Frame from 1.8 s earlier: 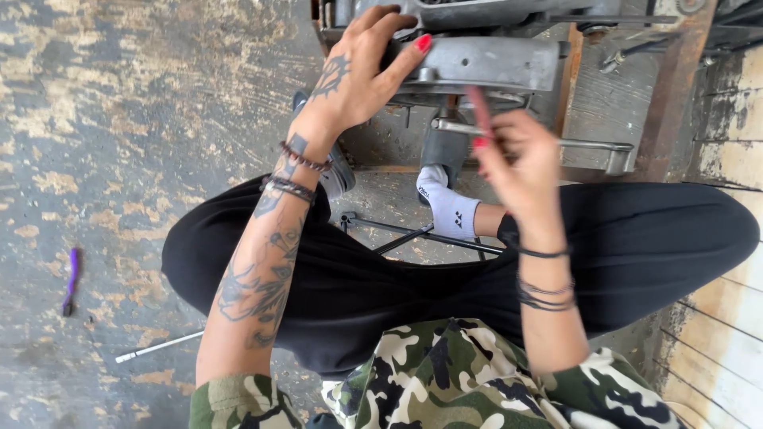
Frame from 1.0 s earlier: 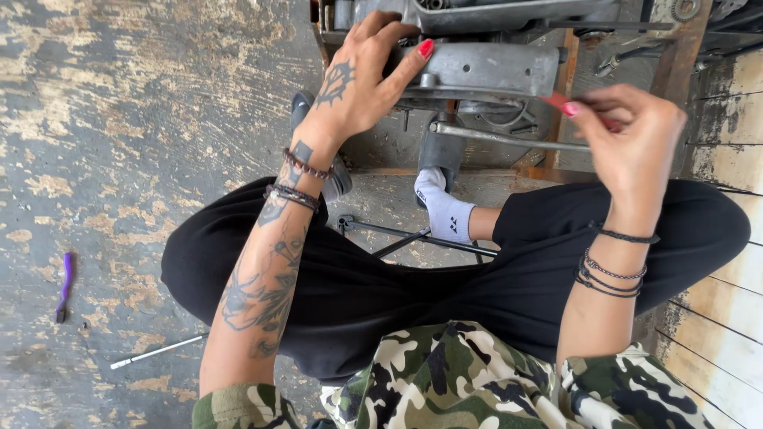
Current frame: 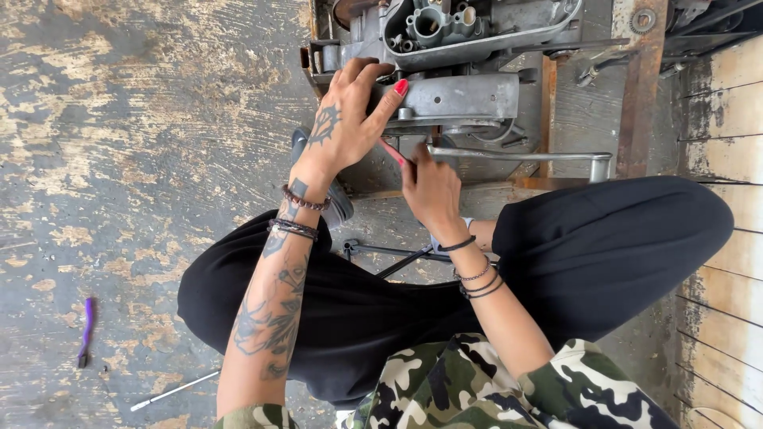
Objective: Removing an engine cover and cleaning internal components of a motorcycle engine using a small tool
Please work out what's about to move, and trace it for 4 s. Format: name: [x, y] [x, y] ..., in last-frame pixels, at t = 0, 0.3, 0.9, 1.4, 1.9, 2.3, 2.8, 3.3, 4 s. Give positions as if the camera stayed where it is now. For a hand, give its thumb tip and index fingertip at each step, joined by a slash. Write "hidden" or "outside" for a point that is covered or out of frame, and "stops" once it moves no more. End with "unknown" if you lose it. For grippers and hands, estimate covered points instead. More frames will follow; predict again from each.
small red-handled wire brush: [399, 158] [417, 160] [425, 149] [467, 143] [467, 141] [468, 147] [506, 155] [511, 160] [475, 163]
left hand: [400, 88]/[392, 68] [401, 90]/[391, 70] [402, 90]/[395, 73] [404, 89]/[394, 72] [400, 93]/[390, 73] [395, 103]/[392, 83] [415, 142]/[421, 145] [428, 132]/[432, 135] [412, 171]/[405, 168]
right hand: [409, 160]/[417, 165] [440, 174]/[440, 174] [432, 166]/[427, 174] [469, 157]/[469, 168] [480, 149]/[486, 155] [482, 157]/[488, 161] [516, 169]/[504, 177] [520, 170]/[507, 179] [493, 178]/[486, 165]

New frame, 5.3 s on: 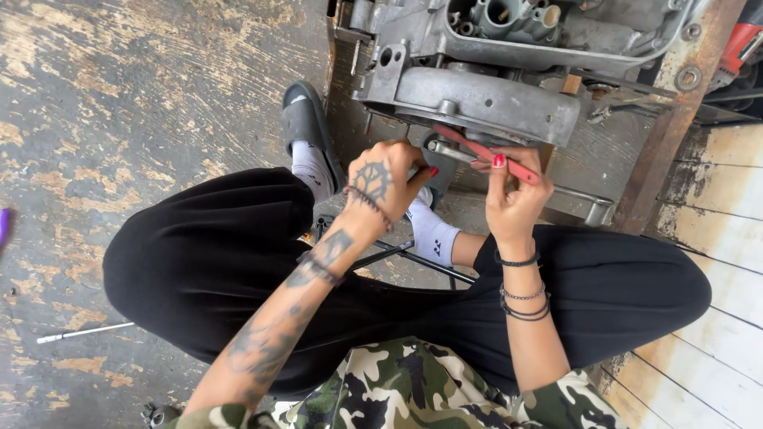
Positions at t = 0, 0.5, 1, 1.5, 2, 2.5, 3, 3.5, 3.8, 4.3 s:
small red-handled wire brush: [486, 154] [496, 155] [482, 153] [492, 154] [500, 157] [490, 166] [493, 159] [483, 177] [480, 183] [466, 182]
left hand: [429, 173]/[422, 173] [475, 105]/[460, 66] [470, 120]/[446, 74] [466, 124]/[443, 72] [464, 126]/[441, 73] [465, 126]/[440, 73] [465, 127]/[441, 72] [463, 127]/[439, 72] [463, 125]/[438, 72] [463, 125]/[445, 74]
right hand: [504, 155]/[496, 156] [505, 156]/[498, 158] [488, 152]/[479, 150] [499, 152]/[494, 152] [509, 156]/[499, 160] [497, 164]/[490, 166] [500, 161]/[495, 162] [492, 176]/[487, 176] [496, 186]/[489, 188] [488, 215]/[486, 207]

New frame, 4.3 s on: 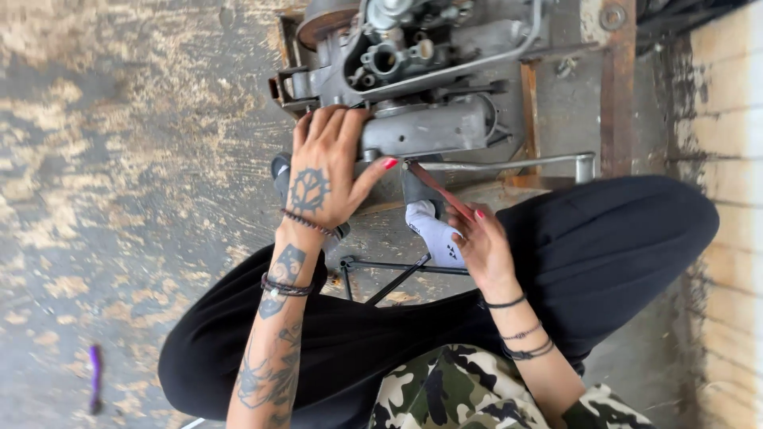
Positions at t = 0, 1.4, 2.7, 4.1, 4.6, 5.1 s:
small red-handled wire brush: [444, 192] [448, 179] [458, 192] [445, 178] [423, 188] [429, 184]
right hand: [475, 214]/[471, 208] [448, 184]/[440, 177] [468, 200]/[462, 196] [449, 187]/[440, 174] [427, 177]/[407, 189] [428, 174]/[415, 190]

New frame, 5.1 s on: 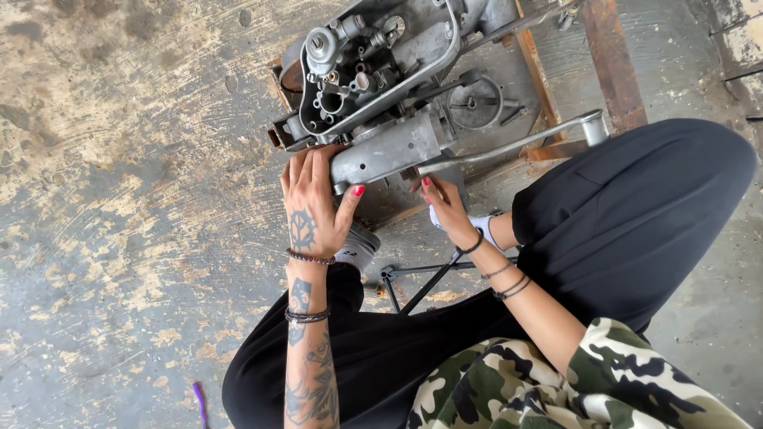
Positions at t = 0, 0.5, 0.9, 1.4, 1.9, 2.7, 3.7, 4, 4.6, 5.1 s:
small red-handled wire brush: [429, 188] [431, 187] [430, 186] [434, 186] [430, 184] [430, 191] [431, 174] [435, 170] [428, 171] [436, 172]
right hand: [425, 179]/[417, 197] [427, 179]/[423, 195] [423, 175]/[420, 193] [428, 182]/[419, 188] [427, 175]/[421, 181] [421, 183]/[413, 193] [430, 177]/[435, 178] [432, 173]/[440, 177] [430, 174]/[435, 172] [445, 179]/[449, 172]

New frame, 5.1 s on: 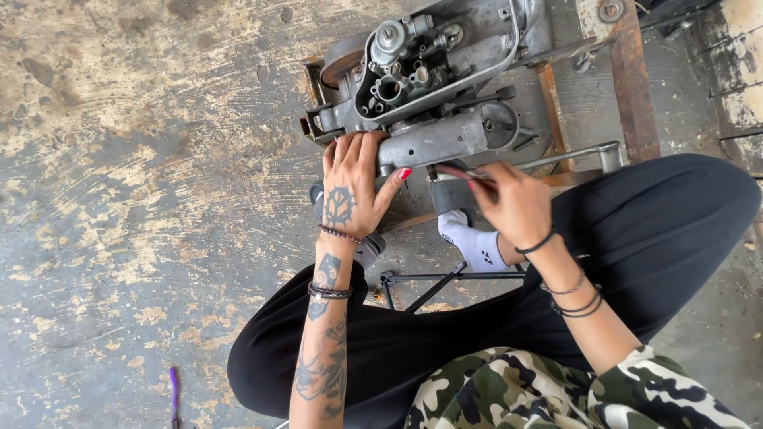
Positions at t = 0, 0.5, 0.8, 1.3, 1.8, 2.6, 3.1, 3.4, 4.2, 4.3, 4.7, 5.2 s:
small red-handled wire brush: [465, 178] [457, 177] [453, 181] [453, 196] [444, 216] [454, 178] [453, 185] [455, 184] [452, 192] stops
right hand: [473, 185]/[477, 179] [466, 186]/[467, 184] [463, 191]/[465, 189] [462, 205]/[461, 204] [442, 206]/[437, 207] [459, 186]/[461, 185] [458, 190]/[460, 188] [460, 191]/[462, 188] [460, 203]/[452, 177] [457, 202]/[446, 180] stops

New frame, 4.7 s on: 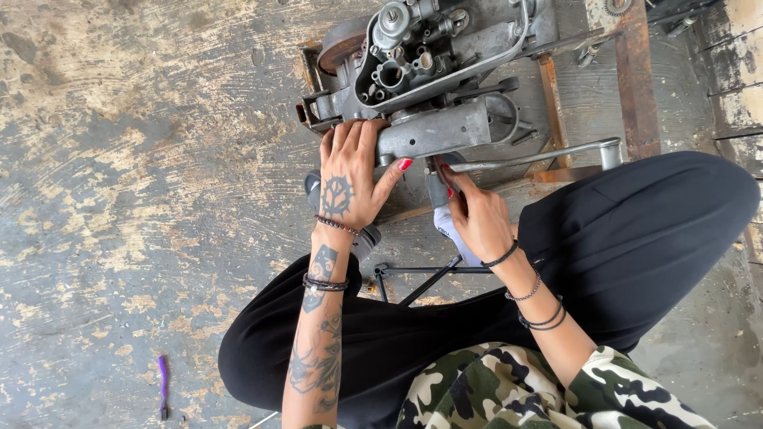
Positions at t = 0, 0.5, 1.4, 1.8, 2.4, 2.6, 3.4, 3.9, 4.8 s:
small red-handled wire brush: [449, 184] [448, 180] [446, 181] [448, 181] [455, 170] [455, 166] [454, 166] [470, 167] [467, 178]
right hand: [456, 195]/[445, 175] [454, 191]/[444, 174] [455, 196]/[444, 180] [456, 194]/[445, 175] [460, 175]/[452, 173] [460, 172]/[452, 169] [461, 171]/[459, 166] [475, 172]/[475, 171] [470, 179]/[464, 176]

